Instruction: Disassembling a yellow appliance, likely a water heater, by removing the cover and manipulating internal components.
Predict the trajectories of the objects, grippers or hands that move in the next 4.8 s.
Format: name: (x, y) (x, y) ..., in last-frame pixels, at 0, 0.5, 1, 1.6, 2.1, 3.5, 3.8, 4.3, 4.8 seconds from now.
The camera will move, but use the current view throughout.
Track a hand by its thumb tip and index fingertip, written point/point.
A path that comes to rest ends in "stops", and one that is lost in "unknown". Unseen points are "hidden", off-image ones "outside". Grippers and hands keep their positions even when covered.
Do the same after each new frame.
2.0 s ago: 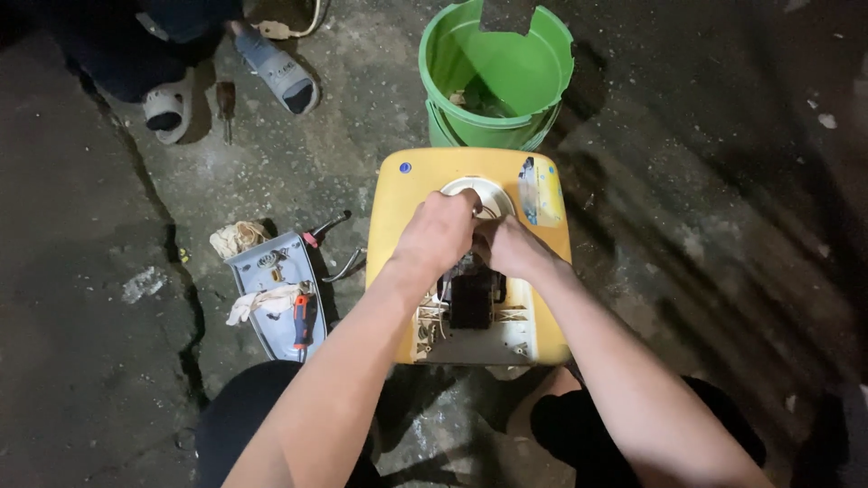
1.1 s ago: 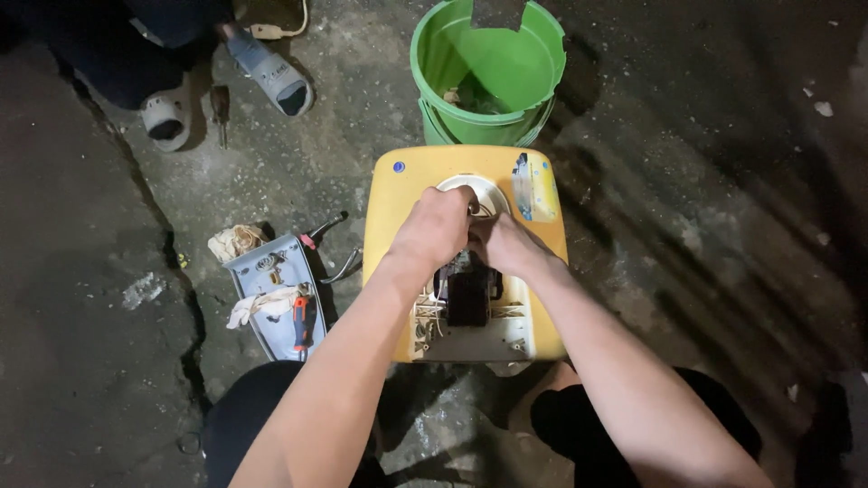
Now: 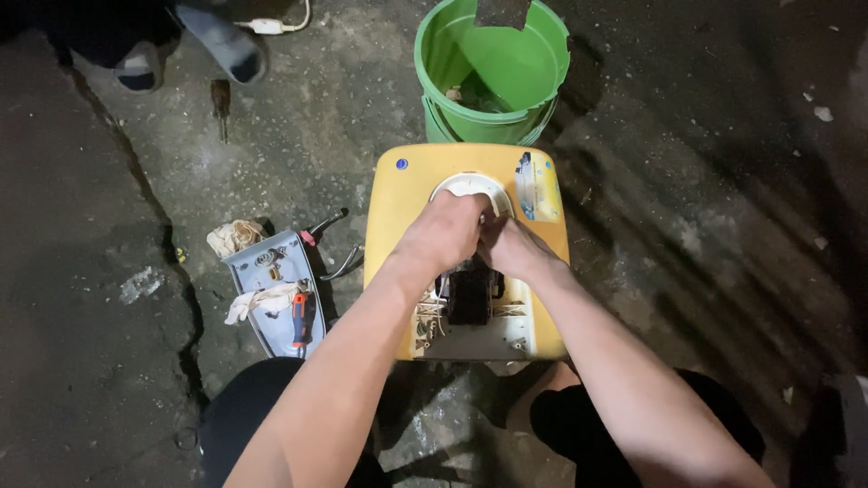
metal-capped screwdriver: (481, 217) (479, 214) (477, 211) (478, 212) (479, 212) (465, 224) (466, 223) (462, 218) (473, 206)
left hand: (477, 220)/(482, 214) (465, 217)/(475, 210) (459, 218)/(473, 200) (460, 221)/(476, 202) (461, 220)/(478, 203) (454, 216)/(465, 201) (453, 215)/(462, 204) (456, 213)/(454, 204) (463, 212)/(471, 195)
right hand: (475, 243)/(479, 235) (478, 242)/(482, 236) (476, 241)/(482, 236) (474, 242)/(482, 237) (470, 244)/(480, 240) (468, 245)/(466, 237) (456, 241)/(462, 239) (460, 247)/(460, 229) (468, 239)/(477, 224)

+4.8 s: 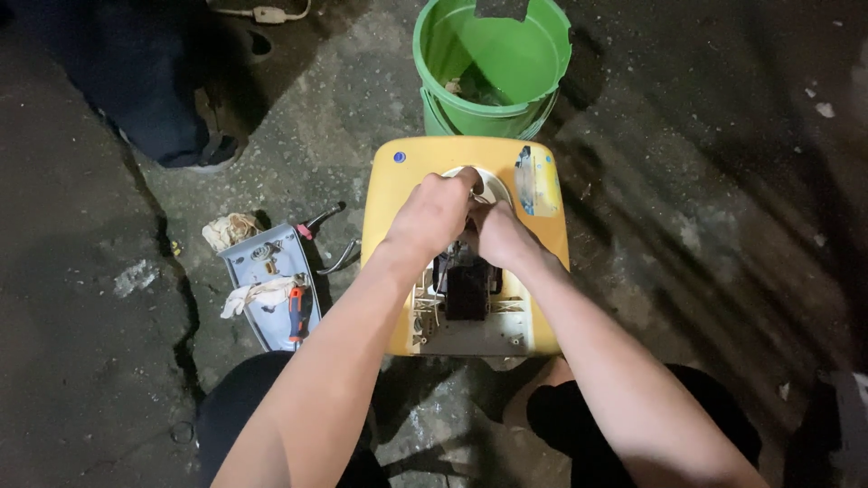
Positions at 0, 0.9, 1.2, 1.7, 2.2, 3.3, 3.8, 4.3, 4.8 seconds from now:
metal-capped screwdriver: (472, 201) (469, 204) (473, 198) (473, 202) (469, 206) (444, 187) (465, 206) (476, 212) (478, 209)
left hand: (462, 207)/(470, 189) (455, 211)/(461, 197) (457, 210)/(471, 186) (455, 213)/(472, 192) (455, 209)/(466, 197) (447, 184)/(445, 169) (465, 212)/(467, 197) (466, 216)/(480, 202) (464, 218)/(475, 207)
right hand: (467, 233)/(477, 218) (459, 236)/(466, 229) (467, 236)/(473, 234) (462, 233)/(471, 235) (461, 234)/(471, 232) (497, 271)/(496, 277) (493, 258)/(497, 251) (478, 251)/(478, 232) (472, 248)/(474, 233)

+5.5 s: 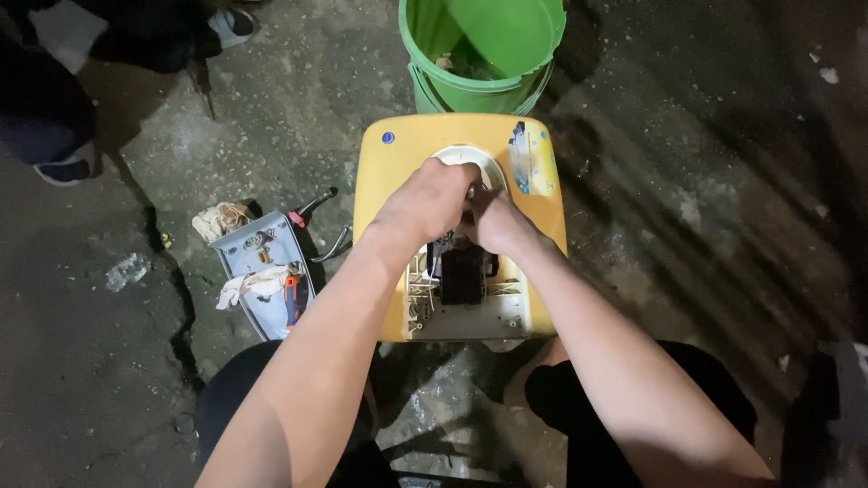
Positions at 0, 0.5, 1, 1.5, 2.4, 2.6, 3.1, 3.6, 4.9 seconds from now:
metal-capped screwdriver: (469, 194) (470, 194) (472, 189) (447, 155) (464, 162) (468, 162) (468, 165) (467, 163) (478, 159)
left hand: (463, 196)/(470, 190) (475, 204)/(474, 194) (463, 196)/(461, 190) (448, 154)/(452, 147) (460, 170)/(465, 154) (463, 173)/(466, 159) (463, 174)/(466, 160) (464, 178)/(465, 163) (462, 170)/(476, 154)
right hand: (463, 225)/(469, 214) (458, 227)/(469, 220) (457, 225)/(470, 223) (461, 227)/(473, 222) (460, 221)/(465, 221) (461, 224)/(463, 226) (463, 222)/(466, 207) (463, 221)/(469, 206) (489, 197)/(488, 178)

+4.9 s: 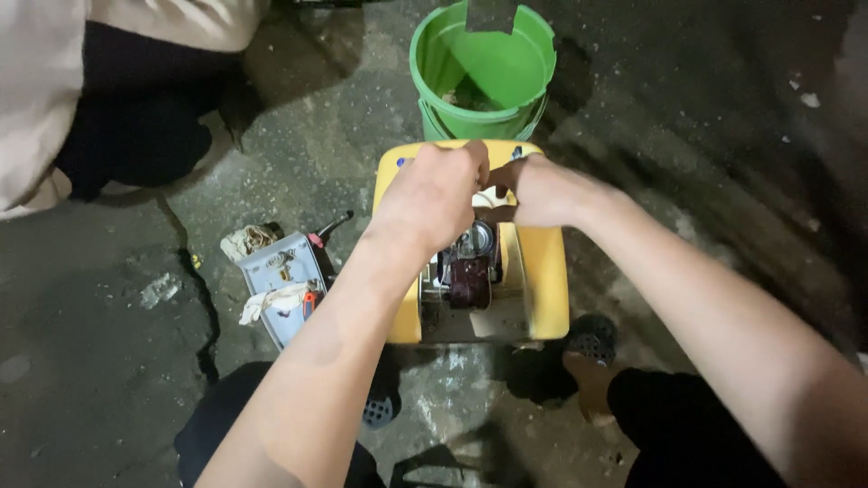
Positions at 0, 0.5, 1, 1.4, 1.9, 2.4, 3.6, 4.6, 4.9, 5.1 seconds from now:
metal-capped screwdriver: (479, 183) (479, 178) (447, 207) (456, 205) (463, 204) (475, 218) (470, 210) stops
left hand: (465, 192)/(476, 179) (462, 190)/(480, 180) (433, 217)/(445, 207) (454, 207)/(459, 199) (464, 212)/(467, 202) (466, 218)/(478, 204) (455, 216)/(469, 186) (456, 219)/(471, 199) (461, 223)/(481, 199) (457, 219)/(473, 193)
right hand: (490, 218)/(490, 202) (479, 204)/(485, 196) (489, 255)/(493, 247) (475, 255)/(484, 252) (462, 244)/(466, 224) (467, 243)/(468, 232) (462, 238)/(465, 221) (460, 253)/(471, 240) (455, 247)/(467, 238) (455, 245)/(464, 237)

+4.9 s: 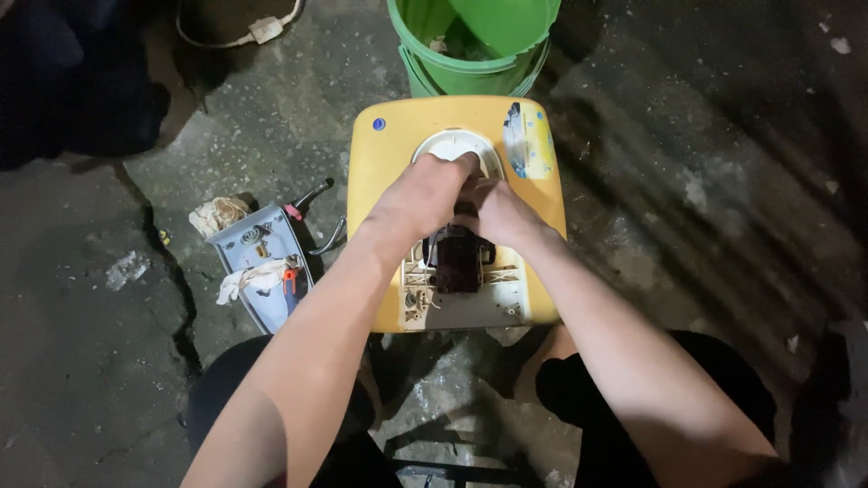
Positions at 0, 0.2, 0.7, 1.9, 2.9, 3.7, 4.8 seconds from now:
left hand: (451, 192)/(474, 164) (447, 188)/(466, 158) (444, 182)/(460, 148) (444, 183)/(459, 165) (453, 186)/(469, 159) (450, 189)/(461, 163) (442, 187)/(450, 162)
right hand: (445, 219)/(460, 208) (446, 216)/(456, 207) (445, 223)/(462, 214) (484, 236)/(490, 238) (449, 213)/(467, 208) (451, 211)/(468, 207) (458, 208)/(456, 198)

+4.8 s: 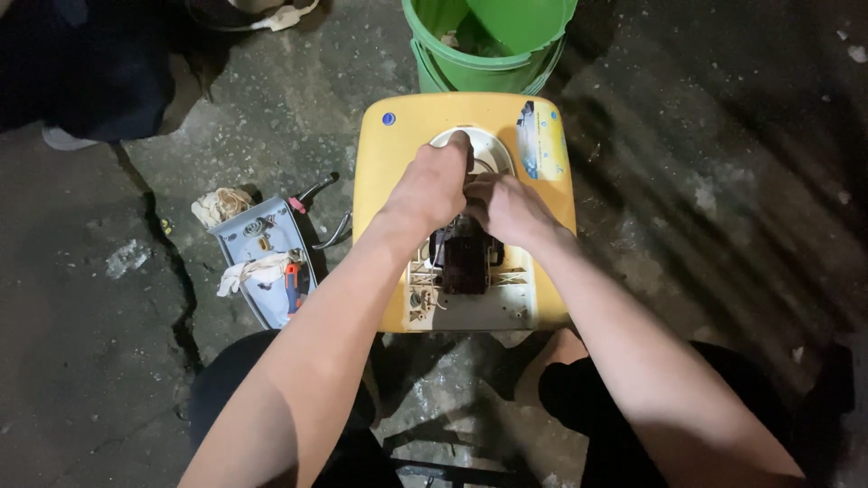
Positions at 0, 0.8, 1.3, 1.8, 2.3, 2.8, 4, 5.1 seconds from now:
metal-capped screwdriver: (467, 176) (458, 173) (462, 176) (473, 175) (450, 159) (455, 167) (457, 161) (471, 173)
left hand: (452, 186)/(461, 161) (444, 176)/(454, 157) (454, 179)/(453, 168) (457, 189)/(465, 156) (447, 158)/(444, 139) (451, 171)/(450, 155) (447, 166)/(454, 146) (456, 180)/(474, 152)
right hand: (468, 208)/(466, 197) (463, 214)/(463, 197) (467, 213)/(462, 199) (467, 205)/(467, 199) (459, 229)/(472, 207) (458, 220)/(472, 202) (466, 221)/(471, 212) (469, 208)/(476, 208)

